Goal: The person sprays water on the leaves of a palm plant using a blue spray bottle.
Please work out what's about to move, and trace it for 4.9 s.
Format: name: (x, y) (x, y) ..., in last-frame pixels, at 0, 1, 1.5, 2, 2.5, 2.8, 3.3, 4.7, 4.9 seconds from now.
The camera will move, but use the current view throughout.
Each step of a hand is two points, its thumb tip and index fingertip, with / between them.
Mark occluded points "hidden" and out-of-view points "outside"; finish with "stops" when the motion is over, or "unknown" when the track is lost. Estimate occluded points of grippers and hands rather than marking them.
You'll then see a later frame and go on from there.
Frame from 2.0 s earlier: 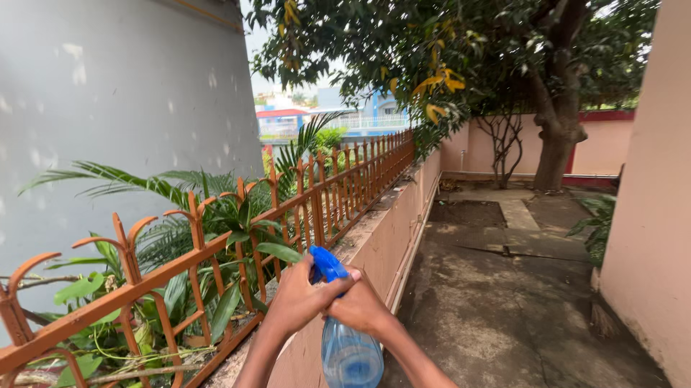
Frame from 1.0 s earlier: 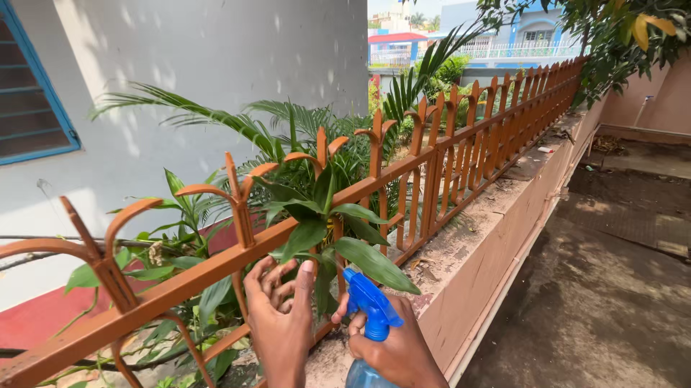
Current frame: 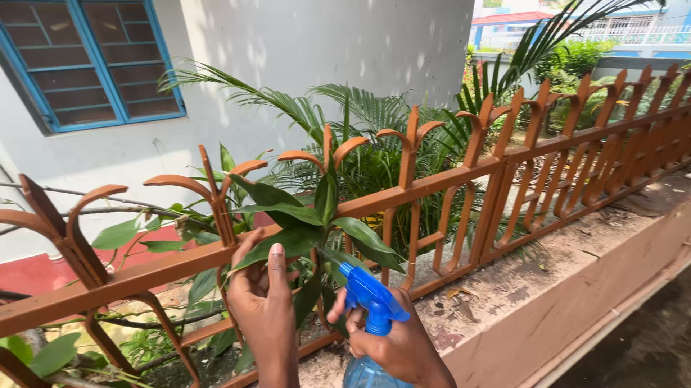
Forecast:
blue spray bottle: (377, 334) (368, 316) (384, 307) (384, 295) (396, 292) (405, 302) (418, 302) (442, 308) (443, 304)
left hand: (275, 247)/(261, 231) (257, 260)/(272, 246) (238, 236)/(230, 232) (277, 209)/(267, 210) (297, 217)/(283, 203) (305, 224)/(287, 214) (300, 232)/(280, 208) (331, 240)/(294, 228) (339, 243)/(293, 228)
right hand: (354, 338)/(336, 314) (355, 340)/(336, 311) (372, 313)/(355, 281) (363, 295)/(346, 270) (372, 285)/(358, 269) (379, 288)/(363, 268) (387, 296)/(372, 280) (412, 298)/(401, 284) (413, 297)/(403, 283)

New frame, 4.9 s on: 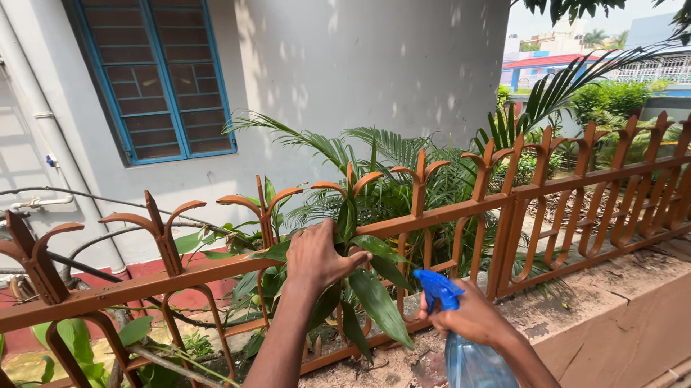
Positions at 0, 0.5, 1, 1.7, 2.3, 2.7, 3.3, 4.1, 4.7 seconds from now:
blue spray bottle: (462, 337) (459, 330) (472, 330) (482, 355) (460, 349) (440, 351) (430, 354) (436, 330) (457, 313)
left hand: (366, 259)/(328, 240) (351, 248)/(322, 237) (343, 248)/(319, 234) (333, 241)/(321, 221) (293, 315)/(291, 316) (313, 322)/(298, 317) (298, 299)/(286, 304) (333, 220)/(321, 235) (293, 230)/(285, 215)
right hand: (432, 323)/(425, 308) (431, 318)/(420, 309) (448, 324)/(436, 316) (454, 358)/(437, 349) (418, 342)/(409, 337) (409, 347)/(399, 343) (411, 354)/(396, 350) (406, 324)/(394, 317) (416, 298)/(406, 294)

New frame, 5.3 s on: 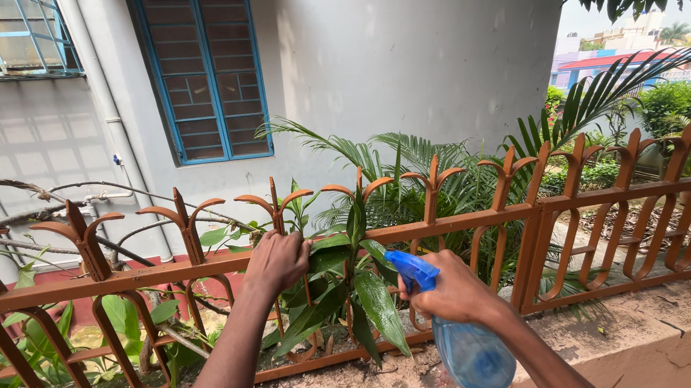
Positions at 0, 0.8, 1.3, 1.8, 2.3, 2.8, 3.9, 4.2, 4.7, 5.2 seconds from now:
blue spray bottle: (456, 323) (443, 306) (428, 320) (456, 319) (464, 333) (466, 333) (460, 335) (465, 326) (470, 299) (512, 215)
left hand: (308, 240)/(294, 254) (303, 206)/(287, 202) (311, 220)/(285, 196) (311, 225)/(284, 197) (312, 226)/(284, 196) (315, 228)/(283, 196) (321, 230)/(283, 197) (316, 223)/(282, 195) (370, 227)/(344, 230) (384, 129)/(375, 140)
right hand: (418, 300)/(408, 295) (406, 290)/(395, 282) (390, 300)/(380, 295) (419, 290)/(415, 288) (424, 302)/(418, 296) (429, 310)/(419, 301) (425, 319)/(413, 310) (432, 303)/(422, 296) (443, 284)/(430, 271) (493, 197)/(481, 180)

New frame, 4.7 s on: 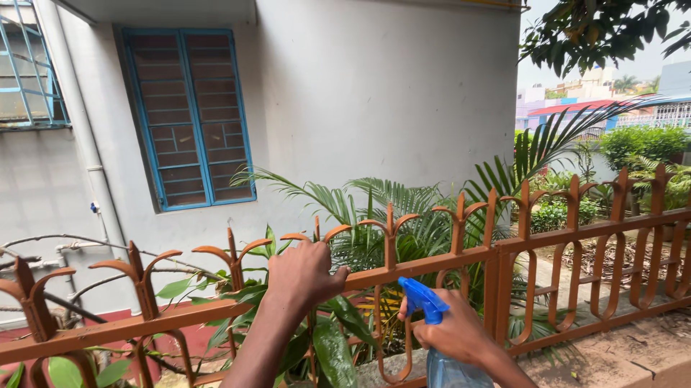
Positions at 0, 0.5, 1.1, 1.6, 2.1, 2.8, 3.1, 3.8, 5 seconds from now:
blue spray bottle: (447, 345) (482, 254) (422, 117) (396, 171) (397, 185) (395, 198) (393, 194) (395, 184) (404, 172)
long green palm frond: (308, 191) (308, 191) (308, 191) (308, 191) (339, 163) (324, 173) (343, 142) (389, 119) (375, 120)
left hand: (343, 273)/(318, 277) (356, 174)/(348, 184) (330, 115)/(323, 127) (313, 164)/(308, 159) (316, 179)/(307, 174) (328, 216)/(318, 215) (356, 191)/(354, 194) (357, 150)/(360, 158) (338, 152)/(338, 153)
right hand: (420, 330)/(406, 316) (463, 237)/(451, 220) (416, 96)/(411, 86) (379, 162)/(376, 161) (379, 175)/(384, 171) (379, 189)/(383, 185) (377, 185)/(382, 181) (379, 173)/(379, 172) (382, 161)/(375, 161)

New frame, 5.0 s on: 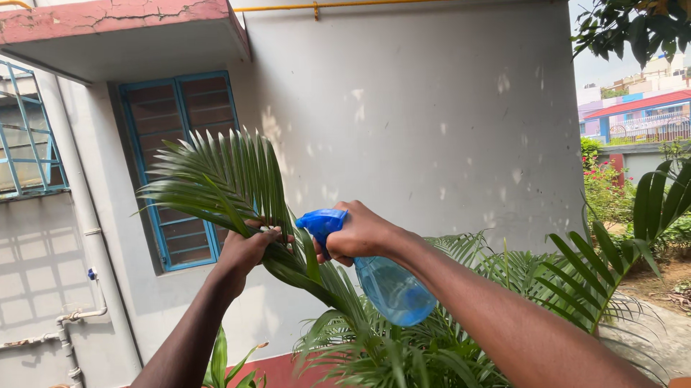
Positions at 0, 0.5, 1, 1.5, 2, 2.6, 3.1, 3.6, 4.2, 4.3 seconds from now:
blue spray bottle: (380, 269) (396, 268) (391, 274) (401, 272) (409, 251) (396, 247) (382, 244) (395, 248) (409, 243) (416, 239)
long green palm frond: (246, 205) (232, 214) (229, 214) (227, 216) (244, 219) (225, 218) (226, 214) (229, 210) (230, 201) (225, 207)
left hand: (276, 231)/(281, 229) (275, 230)/(280, 229) (279, 229)/(283, 230) (280, 230)/(283, 230) (293, 231)/(289, 233) (278, 231)/(273, 233) (267, 236)/(268, 231) (266, 237)/(268, 228) (257, 233)/(264, 222) (257, 233)/(264, 224)
right hand: (337, 252)/(324, 252) (357, 251)/(340, 250) (348, 254)/(335, 252) (360, 253)/(345, 249) (366, 230)/(344, 223) (353, 227)/(336, 218) (346, 220)/(323, 208) (352, 227)/(330, 220) (363, 215)/(352, 219) (363, 217)/(363, 219)

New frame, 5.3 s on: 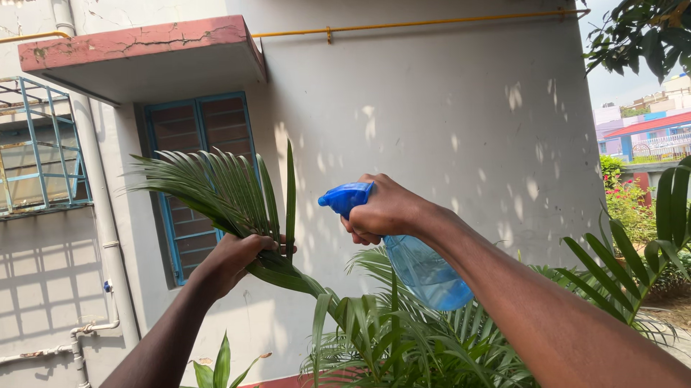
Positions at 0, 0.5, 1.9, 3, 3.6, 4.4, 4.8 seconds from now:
blue spray bottle: (410, 250) (416, 265) (434, 274) (407, 264) (393, 254) (399, 253) (402, 253)
left hand: (271, 244)/(284, 241) (279, 245)/(275, 251) (274, 248)/(271, 249) (276, 247)/(273, 250) (275, 248)/(273, 251) (284, 244)/(284, 250) (283, 244)/(283, 251)
right hand: (359, 227)/(353, 230) (368, 255)/(361, 261) (394, 254)/(378, 258) (375, 231)/(348, 219) (350, 142)/(350, 197) (347, 155)/(350, 205) (353, 156)/(350, 201)

